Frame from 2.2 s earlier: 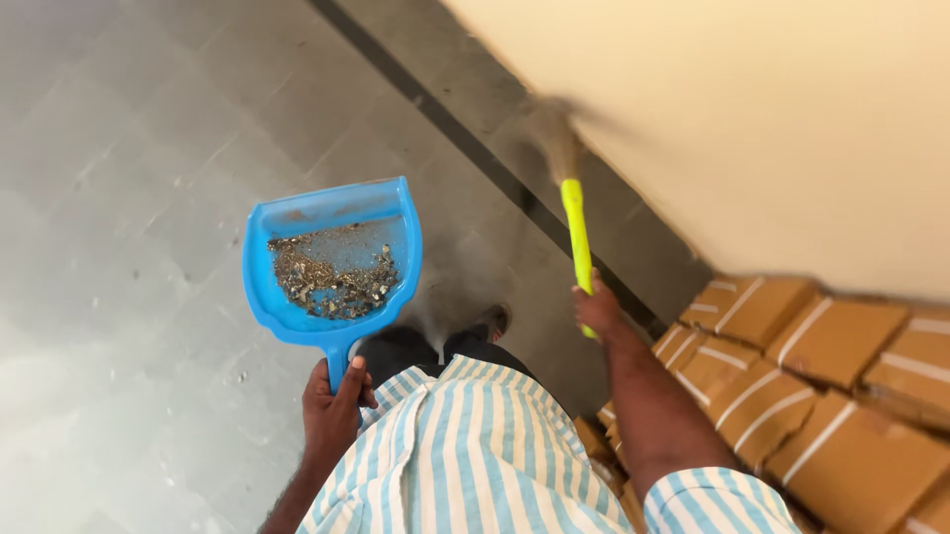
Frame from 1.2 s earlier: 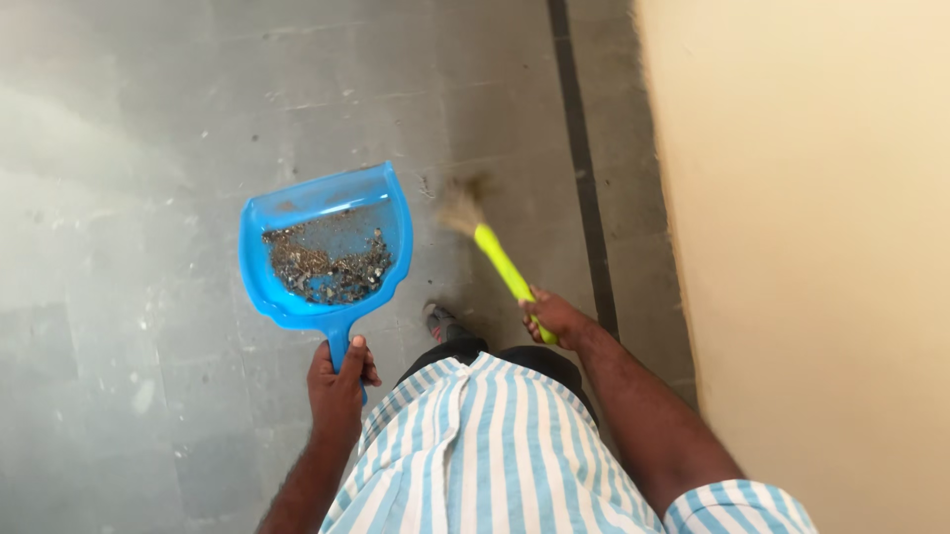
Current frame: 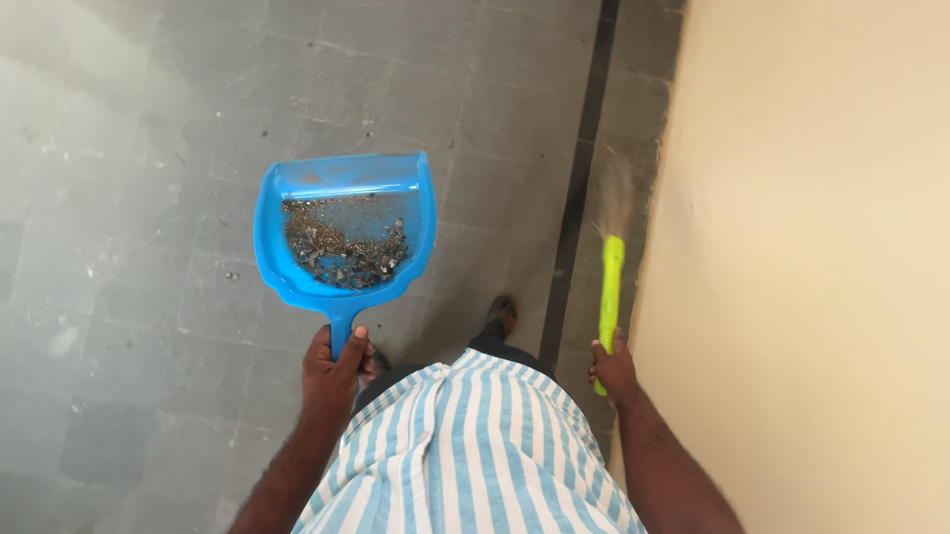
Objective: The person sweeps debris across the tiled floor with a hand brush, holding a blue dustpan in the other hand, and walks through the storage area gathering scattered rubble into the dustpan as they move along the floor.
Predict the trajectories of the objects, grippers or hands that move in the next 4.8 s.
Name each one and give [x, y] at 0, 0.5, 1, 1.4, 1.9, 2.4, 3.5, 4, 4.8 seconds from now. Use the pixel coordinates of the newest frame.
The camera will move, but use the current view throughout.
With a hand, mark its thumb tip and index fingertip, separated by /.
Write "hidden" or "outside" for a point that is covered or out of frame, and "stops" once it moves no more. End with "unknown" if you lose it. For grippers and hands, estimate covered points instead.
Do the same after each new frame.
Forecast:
blue dustpan: [344, 240] [323, 326] [304, 375] [299, 489] [303, 531] outside [253, 437] [286, 467] [173, 441]
straw hand broom with lime-green handle: [613, 257] [503, 203] [411, 326] [433, 248] [335, 354] [369, 252] [324, 163] [338, 291] [218, 292]
left hand: [360, 330]/[362, 340] [380, 392]/[389, 400] [381, 412]/[392, 418] [390, 505]/[403, 506] [389, 529]/[403, 528] [386, 522]/[398, 518] [340, 431]/[357, 431] [370, 442]/[385, 438] [256, 425]/[274, 424]
right hand: [592, 339]/[609, 325] [554, 254]/[548, 241] [489, 306]/[480, 295] [510, 266]/[513, 251] [448, 328]/[423, 304] [435, 253]/[437, 238] [435, 175]/[422, 149] [403, 256]/[392, 251] [317, 267]/[298, 249]

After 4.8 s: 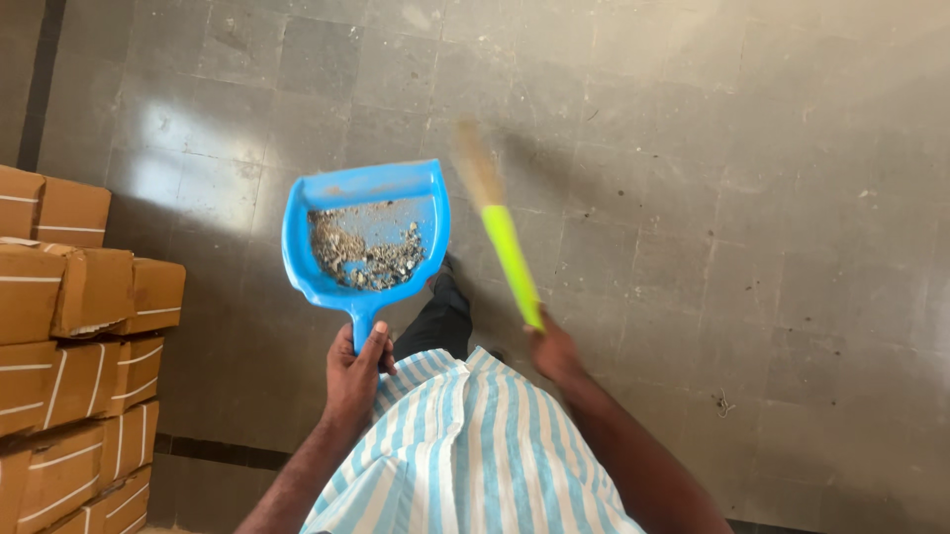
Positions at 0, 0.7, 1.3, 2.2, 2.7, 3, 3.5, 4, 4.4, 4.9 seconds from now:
blue dustpan: [365, 243] [357, 135] [384, 104] outside outside outside outside outside outside outside
straw hand broom with lime-green handle: [497, 223] [634, 261] [485, 136] [619, 67] [657, 122] [729, 107] [442, 32] [532, 17] outside outside
left hand: [381, 326]/[380, 337] [356, 218]/[355, 231] [380, 184]/[377, 198] [486, 77]/[481, 96] [451, 58]/[449, 77] [431, 56]/[432, 73] [370, 11]/[374, 29] outside outside outside
right hand: [526, 322]/[541, 296] [611, 310]/[618, 311] [519, 234]/[528, 210] [626, 165]/[644, 145] [638, 189]/[640, 191] [705, 149]/[708, 168] [527, 96]/[525, 84] [537, 77]/[548, 76] [607, 55]/[633, 55] outside

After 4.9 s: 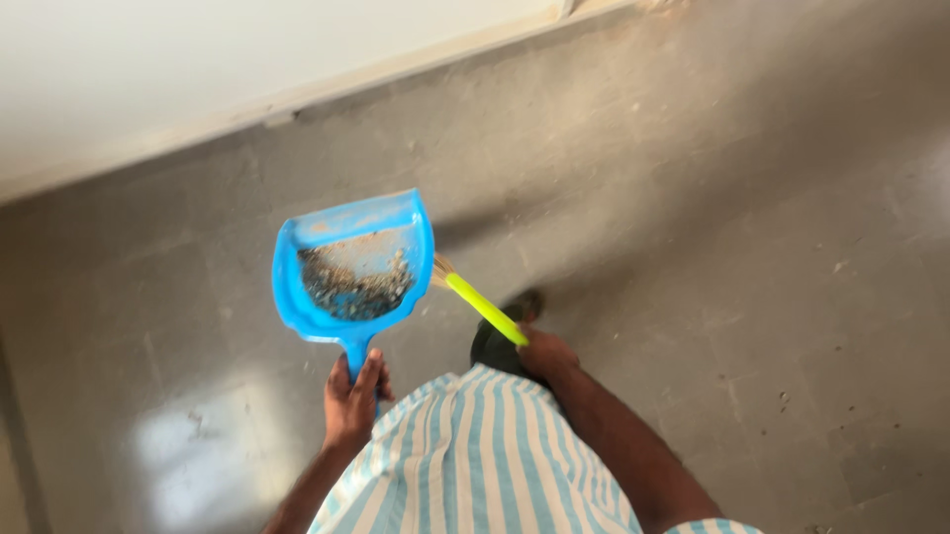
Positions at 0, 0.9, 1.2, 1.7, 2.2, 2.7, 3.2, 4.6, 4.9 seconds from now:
blue dustpan: [353, 273] [513, 113] [543, 35] outside [709, 12] [781, 3] [846, 88] outside outside
straw hand broom with lime-green handle: [460, 286] [576, 173] [538, 154] [745, 156] [638, 220] [716, 238] [744, 333] [815, 268] [791, 366]
left hand: [373, 356]/[376, 369] [499, 185]/[492, 201] [516, 104]/[507, 121] [546, 12]/[532, 28] [638, 32]/[621, 37] [709, 45]/[690, 54] [777, 118]/[754, 125] [938, 141]/[922, 134] outside/[949, 157]
right hand: [519, 347]/[520, 328] [594, 278]/[606, 251] [564, 203]/[565, 186] [699, 191]/[721, 199] [596, 275]/[612, 283] [657, 302]/[670, 308] [721, 391]/[719, 388] [758, 240]/[740, 265] [687, 284]/[669, 302]

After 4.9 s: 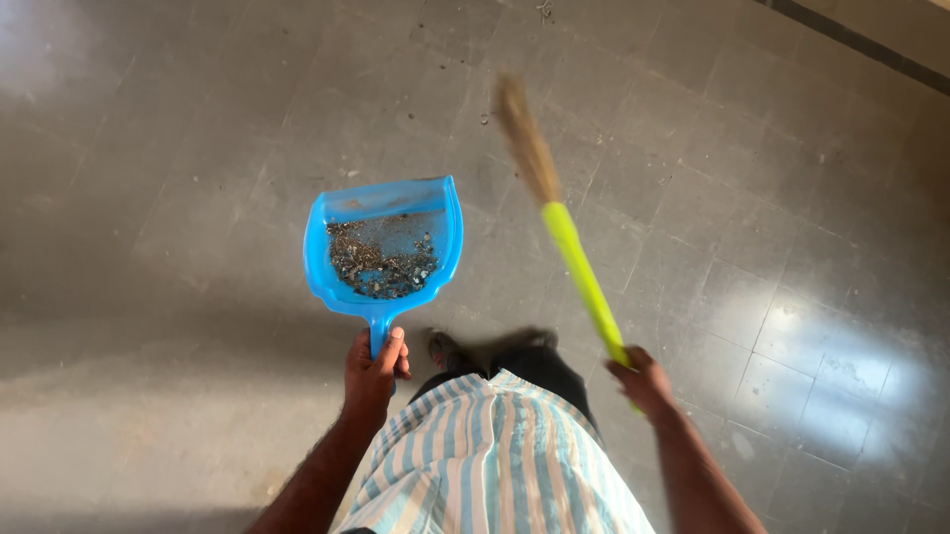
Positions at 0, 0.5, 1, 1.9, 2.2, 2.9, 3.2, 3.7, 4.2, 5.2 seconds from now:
blue dustpan: [383, 254] [361, 238] [418, 135] [424, 94] [420, 5] outside outside outside outside outside
straw hand broom with lime-green handle: [558, 223] [561, 256] [569, 128] [503, 66] [641, 79] [487, 21] outside outside outside outside
left hand: [398, 333]/[396, 343] [385, 316]/[387, 329] [443, 217]/[443, 232] [445, 170]/[445, 188] [432, 84]/[431, 103] [413, 7]/[410, 25] outside/[418, 15] outside outside outside
right hand: [606, 363]/[617, 351] [567, 312]/[567, 314] [599, 219]/[597, 229] [539, 157]/[549, 146] [642, 158]/[646, 167] [532, 78]/[548, 70] [609, 69]/[614, 76] [554, 0]/outside outside outside

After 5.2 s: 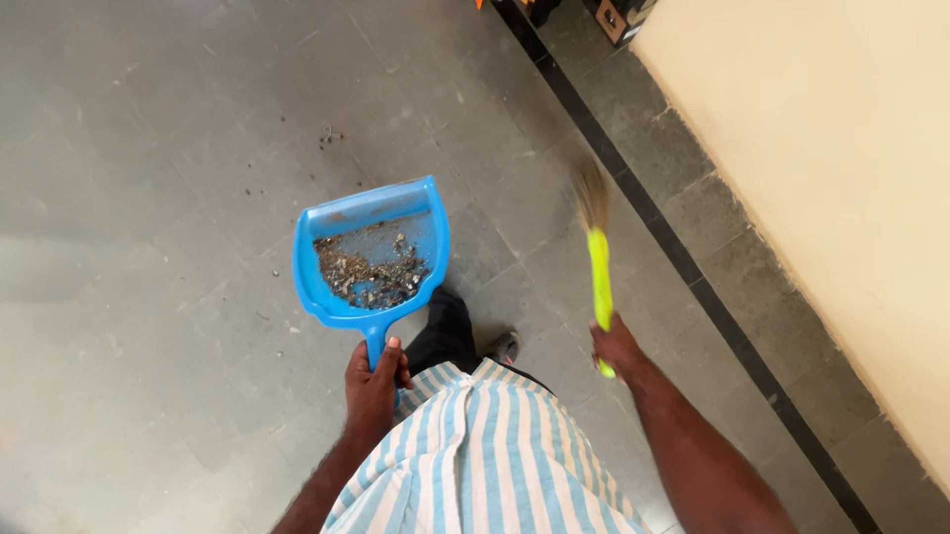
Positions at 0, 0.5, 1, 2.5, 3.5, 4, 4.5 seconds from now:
blue dustpan: [373, 260] [307, 188] [272, 168] [309, 185] [297, 316] [309, 372] [316, 377]
straw hand broom with lime-green handle: [598, 249] [425, 223] [545, 119] [393, 32] [315, 147] [366, 199] [301, 264]
left hand: [394, 341]/[397, 352] [337, 270]/[341, 283] [310, 246]/[319, 259] [392, 200]/[405, 208] [371, 280]/[385, 278] [375, 324]/[388, 319] [378, 327]/[391, 321]
right hand: [587, 318]/[596, 315] [448, 271]/[453, 274] [556, 227]/[573, 213] [487, 71]/[470, 58] [419, 95]/[416, 94] [406, 153]/[414, 152] [372, 164]/[378, 164]

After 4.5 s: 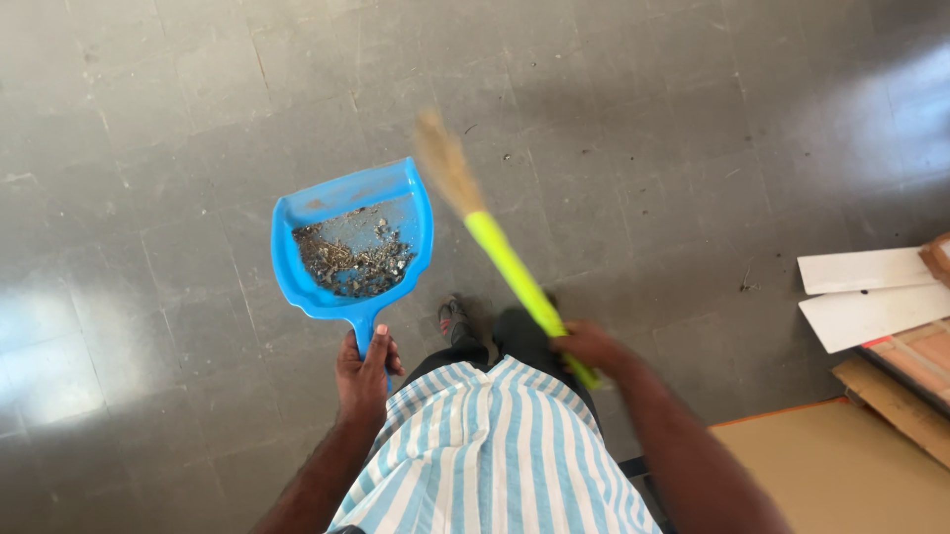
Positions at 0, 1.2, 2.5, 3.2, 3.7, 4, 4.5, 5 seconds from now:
blue dustpan: [353, 246] [337, 157] [203, 48] [160, 18] outside outside outside outside
straw hand broom with lime-green handle: [484, 230] [444, 174] [502, 82] [407, 22] outside outside outside [564, 6]
left hand: [381, 329]/[384, 339] [396, 233]/[401, 247] [258, 125]/[267, 144] [221, 90]/[234, 113] [235, 19]/[249, 42] outside outside outside
right hand: [552, 344]/[552, 343] [493, 218]/[490, 207] [498, 137]/[502, 145] [406, 76]/[419, 81] outside outside [513, 49]/[541, 43] [530, 44]/[528, 51]

